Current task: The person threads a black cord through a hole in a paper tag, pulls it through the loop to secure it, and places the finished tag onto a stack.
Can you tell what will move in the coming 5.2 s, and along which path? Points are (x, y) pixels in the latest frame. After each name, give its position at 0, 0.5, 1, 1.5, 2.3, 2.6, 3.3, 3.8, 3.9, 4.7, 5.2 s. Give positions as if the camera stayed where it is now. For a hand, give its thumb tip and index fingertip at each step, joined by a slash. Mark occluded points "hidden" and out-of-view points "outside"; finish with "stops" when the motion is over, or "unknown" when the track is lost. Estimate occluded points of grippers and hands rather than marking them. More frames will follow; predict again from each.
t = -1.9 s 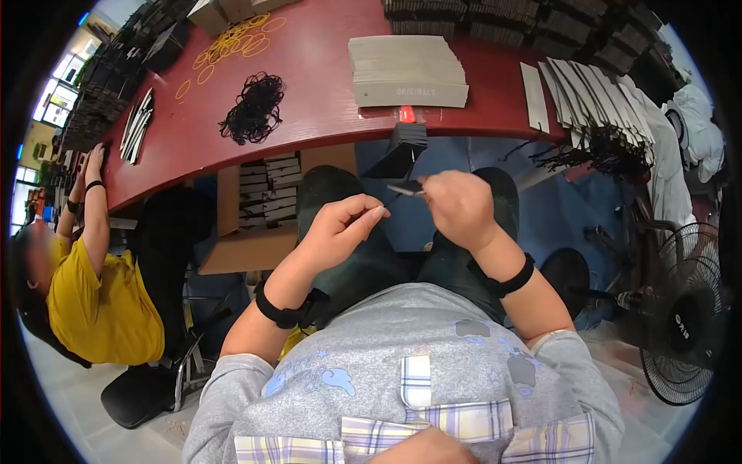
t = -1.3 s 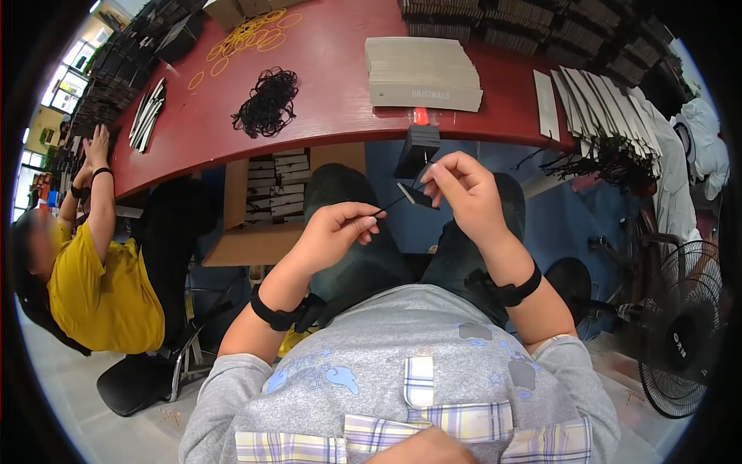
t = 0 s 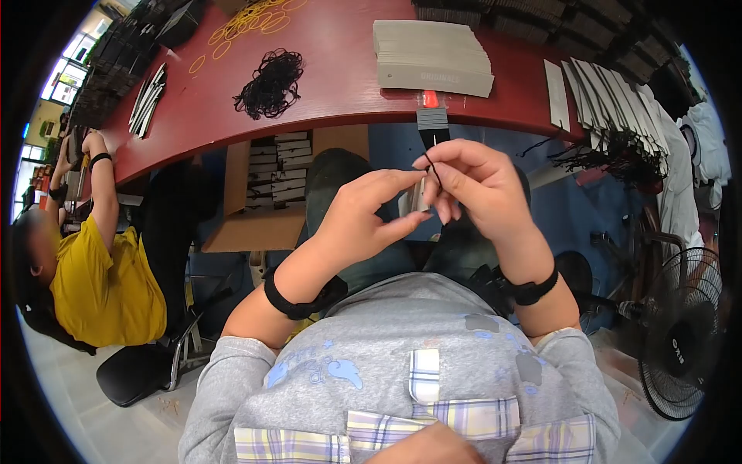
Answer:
grey paper tag: (413, 200) (406, 201) (431, 201) (555, 90) stops
grey paper tag: (434, 78) (434, 78) (434, 78) (434, 78) (434, 78) (434, 78) (434, 78) (467, 93) (470, 133) (431, 146) (439, 149)
black cord loop: (432, 171) (429, 197) (486, 172) (545, 147) stops
black cord loop: hidden hidden hidden hidden (254, 15) (275, 31) (286, 24) (309, 78) (324, 89) (415, 152) (413, 160)
left hand: (420, 219)/(420, 179) (410, 218)/(417, 180) (416, 214)/(433, 183) (305, 119)/(298, 97) outside (258, 11)/(267, 10) (277, 9)/(284, 3) (286, 45)/(318, 40) (307, 65)/(322, 81) (392, 161)/(389, 166) (396, 176)/(398, 179)
right hand: (437, 162)/(418, 161) (439, 185)/(455, 200) (440, 197)/(451, 207) (575, 130)/(576, 140) (462, 95)/(459, 72) (465, 94)/(458, 70) (468, 93)/(458, 70) (488, 112)/(497, 107) (463, 152)/(474, 142) (419, 154)/(450, 136) (441, 159)/(456, 158)

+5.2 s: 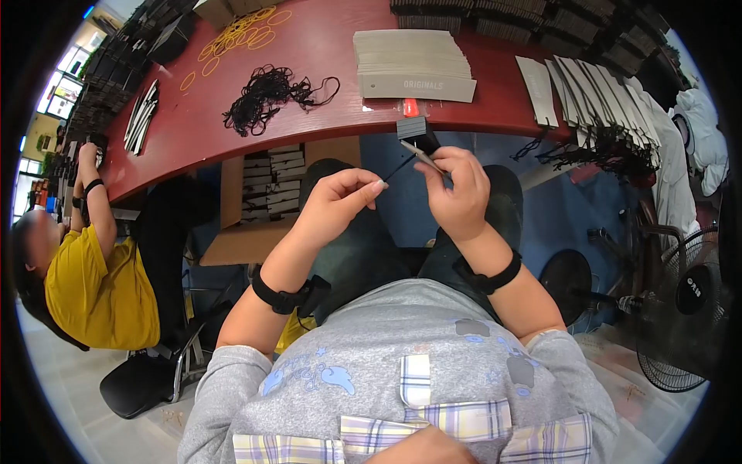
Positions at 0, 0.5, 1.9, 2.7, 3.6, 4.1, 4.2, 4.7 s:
grey paper tag: (422, 157) (408, 193) (399, 210) (385, 201) (496, 123) (537, 88) stops
black cord loop: (398, 169) (402, 184) (424, 184) (423, 182) hidden hidden hidden hidden
black cord loop: hidden hidden hidden hidden hidden (297, 48) (286, 27) (290, 15)
left hand: (381, 186)/(384, 188) (384, 211)/(390, 216) (371, 209)/(377, 201) (395, 222)/(396, 182) (336, 126)/(323, 99) (285, 22)/(289, 27) (262, 9)/(273, 6) outside
right hand: (425, 166)/(440, 165) (417, 162)/(409, 167) (430, 178)/(409, 152) (474, 143)/(455, 144) (567, 151)/(552, 163) (516, 105)/(523, 88) (456, 102)/(455, 77) (443, 103)/(448, 93)

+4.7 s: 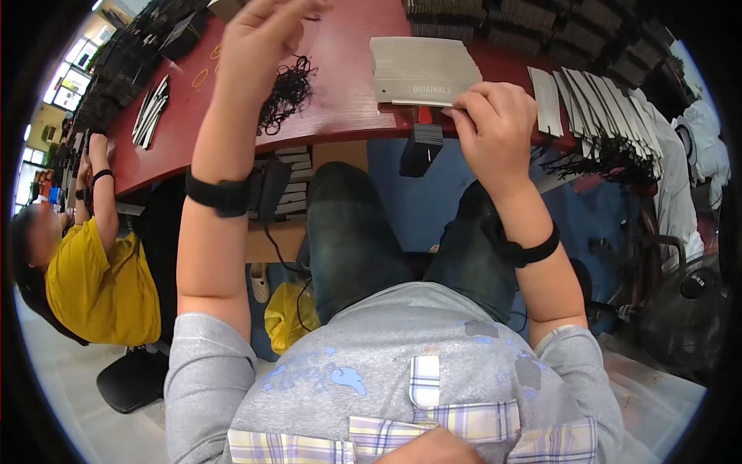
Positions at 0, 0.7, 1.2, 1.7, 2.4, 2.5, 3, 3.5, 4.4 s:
grey paper tag: (424, 103) (339, 61) (342, 53) (359, 63) (431, 158) (428, 183) (423, 176) (438, 156) (394, 201)
black cord loop: (312, 17) (314, 38) (315, 55) (312, 50) (324, 153) (335, 153) (377, 157) (405, 160) (407, 187)
left hand: (298, 1)/outside outside outside outside (347, 114)/(348, 114) (385, 147)/(386, 150) (429, 153)/(429, 145) (354, 177)/(356, 178) (387, 216)/(388, 220)
right hand: (456, 112)/(461, 102) (349, 68)/(362, 63) (346, 39)/(336, 44) (363, 48)/(352, 56) (444, 170)/(453, 162) (431, 191)/(441, 188) (424, 182)/(436, 179) (422, 158)/(448, 153) (417, 176)/(414, 170)

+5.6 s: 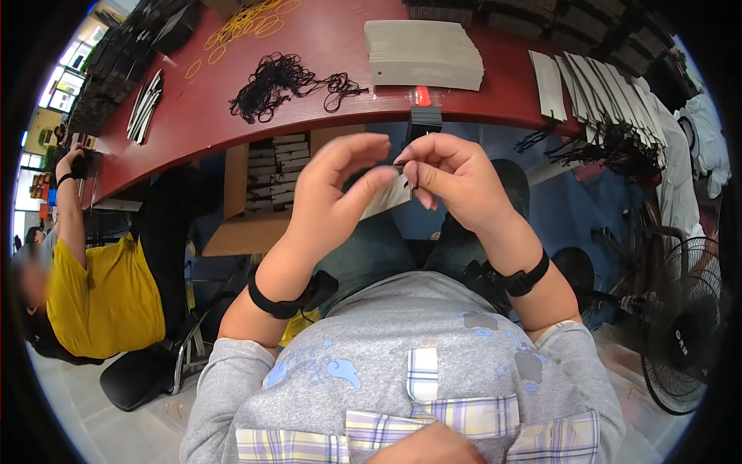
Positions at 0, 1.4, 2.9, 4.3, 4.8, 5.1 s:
grey paper tag: (390, 195) (541, 75) (535, 87) stops
grey paper tag: (427, 74) (427, 74) (442, 122) (434, 140) (434, 144) (433, 146)
black cord loop: (401, 168) (535, 141) (360, 73) (390, 148) (403, 165) (403, 167)
left hand: (394, 183)/(391, 152) (336, 78)/(321, 76) (329, 25)/(359, 40) (357, 157)/(355, 148) (380, 188)/(378, 186) (383, 190)/(381, 191)
right hand: (407, 167)/(397, 157) (573, 115)/(556, 129) (460, 130)/(464, 122) (424, 141)/(450, 138) (439, 151)/(459, 156) (429, 154)/(440, 148)

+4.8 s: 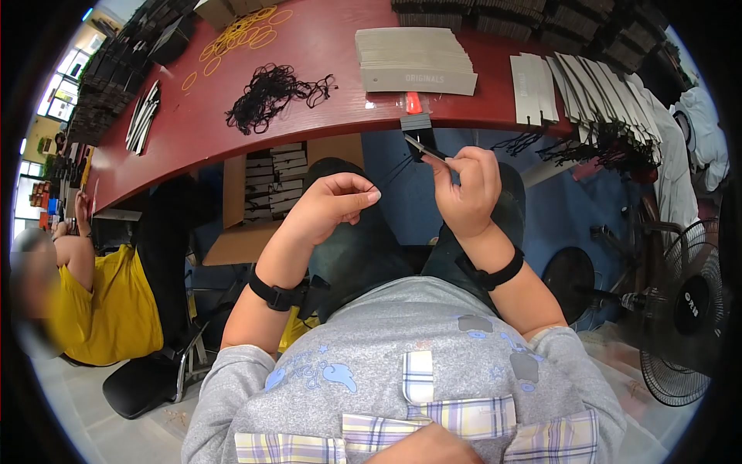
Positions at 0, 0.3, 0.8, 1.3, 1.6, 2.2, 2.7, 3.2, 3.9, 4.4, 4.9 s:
grey paper tag: (427, 151) (426, 152) (389, 202) (390, 201) (404, 188) (389, 184) (382, 185) (405, 192) (514, 85) stops
grey paper tag: (420, 81) (420, 81) (420, 81) (420, 81) (420, 81) (420, 81) (420, 81) (420, 81) (420, 81) (420, 81) (458, 108)
black cord loop: (397, 172) (397, 174) (397, 179) (409, 182) (424, 161) (391, 158) (420, 179) (518, 144) stops
black cord loop: hidden hidden hidden hidden hidden hidden hidden hidden hidden (324, 78) (317, 108)
left hand: (374, 195)/(373, 193) (377, 198)/(375, 198) (368, 207)/(376, 196) (368, 211)/(376, 206) (364, 206)/(379, 198) (391, 201)/(383, 155) (392, 208)/(391, 165) (394, 203)/(412, 171) (333, 64)/(327, 62) (295, 59)/(301, 56) (312, 104)/(309, 93)
right hand: (431, 157)/(451, 162) (421, 161)/(432, 155) (409, 165)/(404, 159) (433, 155)/(419, 158) (433, 163)/(409, 148) (404, 157)/(391, 152) (453, 150)/(438, 158) (406, 197)/(421, 205) (508, 103)/(513, 87) (439, 89)/(434, 70) (451, 133)/(461, 122)

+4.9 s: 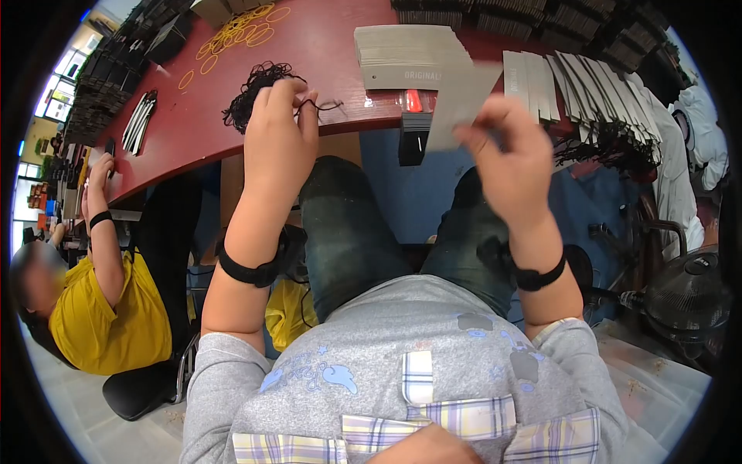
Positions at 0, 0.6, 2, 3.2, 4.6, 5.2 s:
grey paper tag: (459, 107) (418, 177) (398, 202) (422, 226) (426, 173) (419, 158)
black cord loop: (315, 107) (431, 166) (411, 169) (380, 222) (353, 202) (432, 166)
left hand: (310, 103)/(307, 91) (430, 154)/(425, 171) (389, 208)/(394, 218) (371, 223)/(373, 218) (338, 176)/(349, 174) (371, 184)/(419, 174)
right hand: (452, 132)/(462, 121) (423, 177)/(432, 173) (412, 172)/(407, 164) (390, 211)/(400, 205) (428, 172)/(418, 168) (429, 170)/(424, 163)

